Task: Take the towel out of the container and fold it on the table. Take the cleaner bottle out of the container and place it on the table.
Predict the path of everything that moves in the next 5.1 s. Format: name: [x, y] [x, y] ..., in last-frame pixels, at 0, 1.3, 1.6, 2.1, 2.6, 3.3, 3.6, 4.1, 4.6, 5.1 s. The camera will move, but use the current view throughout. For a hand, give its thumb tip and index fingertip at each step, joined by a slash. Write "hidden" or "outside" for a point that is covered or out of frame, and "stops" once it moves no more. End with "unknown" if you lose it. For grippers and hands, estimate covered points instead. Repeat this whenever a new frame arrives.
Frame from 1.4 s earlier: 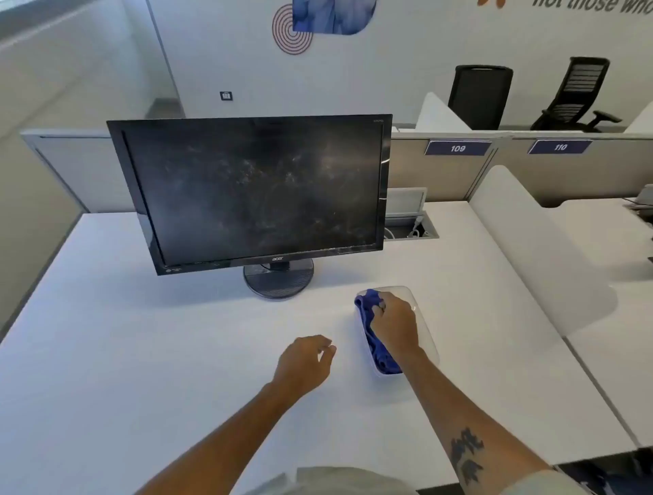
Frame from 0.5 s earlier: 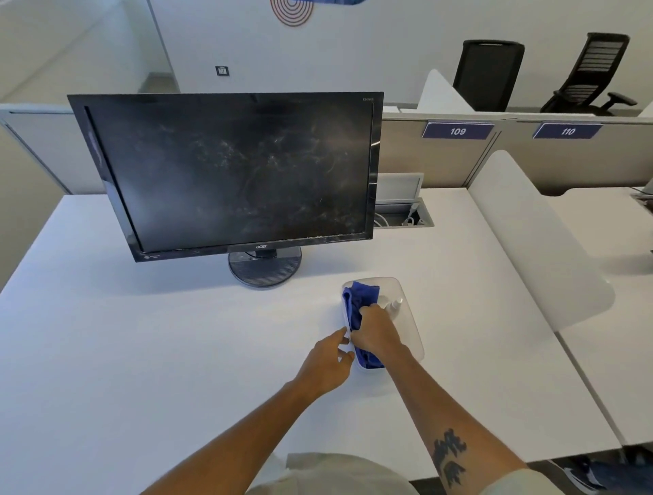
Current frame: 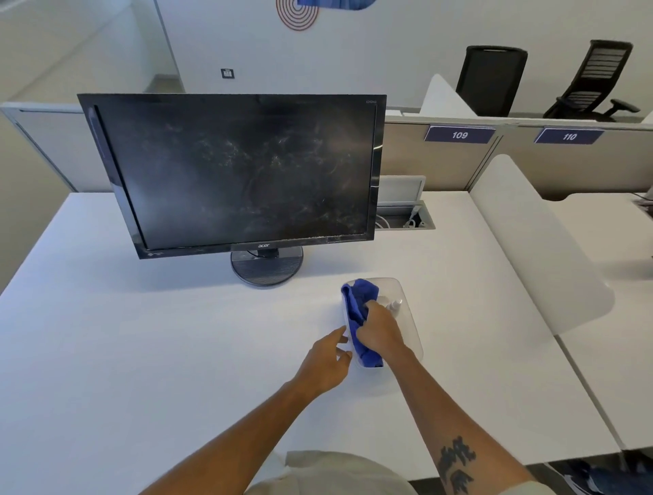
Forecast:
blue microfiber towel: [361, 322] [292, 333] [287, 345] [296, 350] stops
small white cleaner spray bottle: [393, 309] [393, 309] [393, 309] [393, 309] [390, 310] [386, 311] [387, 310] [348, 312] [315, 325] [309, 335]
left hand: [348, 353]/[342, 325] [285, 341]/[265, 313] [270, 377]/[267, 336] [269, 388]/[268, 353] [320, 368]/[317, 332] [353, 386]/[354, 342] [353, 381]/[354, 340] [329, 349]/[322, 325] [295, 359]/[297, 338] [302, 369]/[292, 355]
right hand: [361, 327]/[364, 317] [291, 331]/[298, 309] [296, 340]/[293, 325] [302, 337]/[322, 317] [352, 301]/[355, 281] [392, 327]/[386, 310] [388, 328]/[386, 312] [341, 314]/[352, 282] [305, 322]/[300, 307] [305, 318]/[289, 315]

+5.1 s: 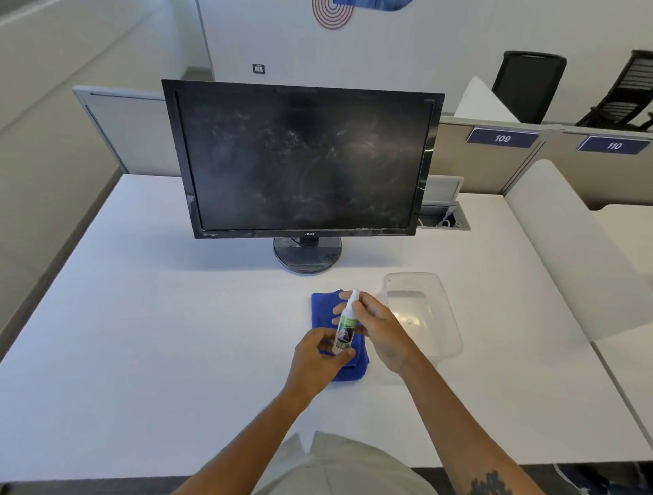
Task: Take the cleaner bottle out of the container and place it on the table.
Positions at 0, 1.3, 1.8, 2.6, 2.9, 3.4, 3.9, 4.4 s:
small white cleaner spray bottle: [347, 324] [367, 371] [366, 368] [371, 352] [375, 356] [374, 346] [383, 353] [383, 355]
left hand: [351, 350]/[341, 337] [303, 366]/[311, 370] [297, 366]/[306, 368] [303, 365]/[312, 364] [318, 357]/[327, 357] [359, 359]/[365, 350] [368, 367]/[373, 354] [367, 365]/[370, 349]
right hand: [357, 302]/[342, 298] [366, 337]/[367, 377] [368, 332]/[368, 369] [375, 320]/[371, 348] [378, 324]/[366, 351] [364, 347]/[369, 345] [379, 360]/[380, 348] [378, 358]/[384, 338]

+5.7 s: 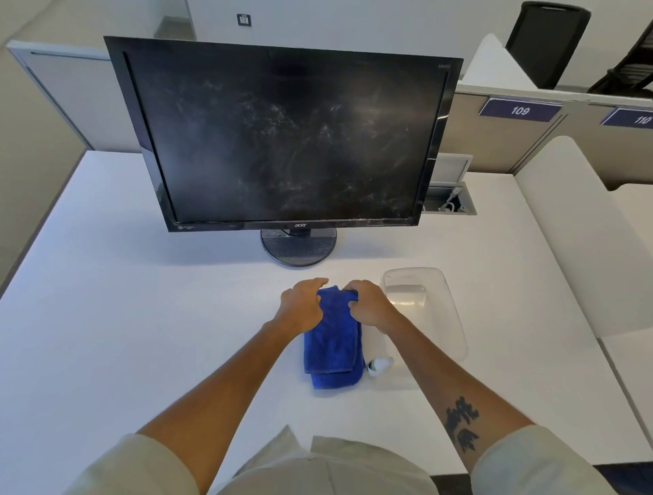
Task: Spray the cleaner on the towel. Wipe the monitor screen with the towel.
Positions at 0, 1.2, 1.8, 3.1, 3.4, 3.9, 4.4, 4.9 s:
blue microfiber towel: [334, 339] [329, 334] [322, 259] [288, 104] [193, 128] [191, 88] [213, 136] [249, 206]
left hand: [313, 301]/[322, 279] [299, 300]/[303, 281] [317, 207]/[321, 219] outside/[205, 46] outside/[203, 44] outside/[206, 45] outside/[204, 40] outside/[202, 41]
right hand: [358, 304]/[345, 296] [322, 292]/[325, 295] [339, 229]/[328, 224] [272, 109]/[277, 74] [188, 155]/[153, 125] [198, 107]/[156, 82] [216, 137]/[188, 135] [253, 213]/[229, 215]

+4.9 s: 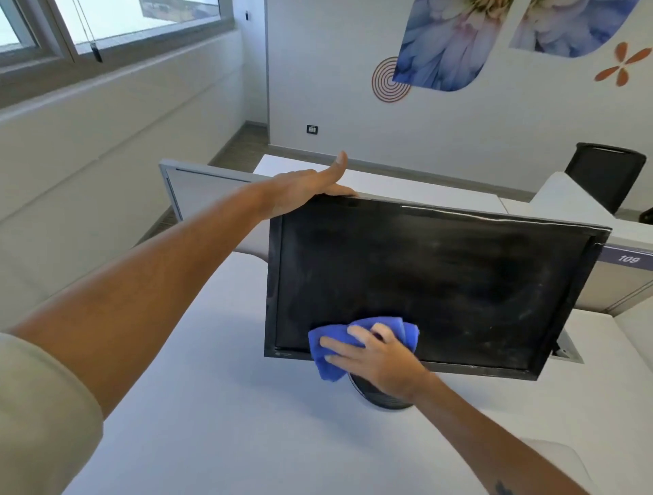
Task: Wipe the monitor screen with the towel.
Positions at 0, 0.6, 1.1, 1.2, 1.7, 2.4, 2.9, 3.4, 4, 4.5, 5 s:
blue microfiber towel: [359, 344] [404, 350] [456, 283] [436, 339] [528, 262] [466, 244] [500, 364] [503, 371] [438, 370] [290, 348] [355, 360]
left hand: [348, 153]/[358, 196] [348, 159]/[355, 194] [352, 164]/[356, 195] [352, 165]/[356, 196] [361, 166]/[364, 194] [361, 173]/[368, 194] [338, 177]/[325, 196] [348, 175]/[357, 193] [351, 173]/[358, 193] [351, 172]/[360, 193] [346, 174]/[354, 195]
right hand: [362, 352]/[335, 349] [409, 364]/[372, 356] [452, 290]/[426, 270] [438, 352]/[404, 340] [521, 281]/[540, 249] [454, 270]/[476, 232] [476, 365]/[519, 361] [490, 369]/[515, 367] [425, 389]/[439, 372] [281, 403]/[298, 366] [381, 390]/[375, 367]

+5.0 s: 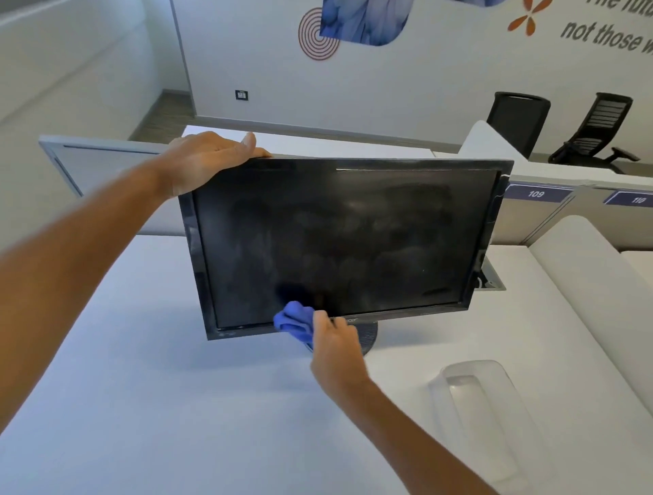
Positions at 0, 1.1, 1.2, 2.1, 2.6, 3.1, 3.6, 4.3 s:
blue microfiber towel: [301, 325] [279, 335] [258, 336] [233, 312] [256, 264] [258, 315] [313, 207] [256, 316]
left hand: [252, 129]/[271, 153] [256, 129]/[273, 157] [255, 129]/[271, 156] [254, 131]/[270, 160] [256, 129]/[272, 158] [252, 125]/[270, 158] [249, 98]/[276, 156] [237, 106]/[270, 156]
right hand: [329, 347]/[321, 327] [278, 350]/[279, 325] [256, 355]/[257, 330] [245, 337]/[227, 321] [276, 283]/[265, 270] [268, 329]/[238, 312] [296, 209]/[314, 187] [265, 327]/[231, 316]

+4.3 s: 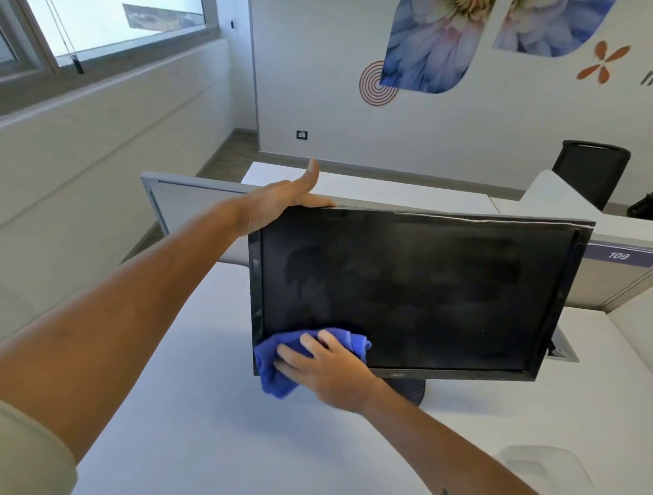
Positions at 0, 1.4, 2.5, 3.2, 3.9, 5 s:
blue microfiber towel: [304, 357] [292, 269] [322, 249] [286, 276] [341, 247] [557, 255]
left hand: [315, 162]/[337, 205] [326, 135]/[344, 211] [324, 137]/[343, 212] [318, 141]/[336, 210] [327, 138]/[347, 211] [328, 161]/[347, 207]
right hand: [311, 370]/[280, 354] [295, 272]/[274, 252] [324, 256]/[302, 230] [292, 289]/[270, 269] [347, 247]/[326, 235] [575, 275]/[578, 244]

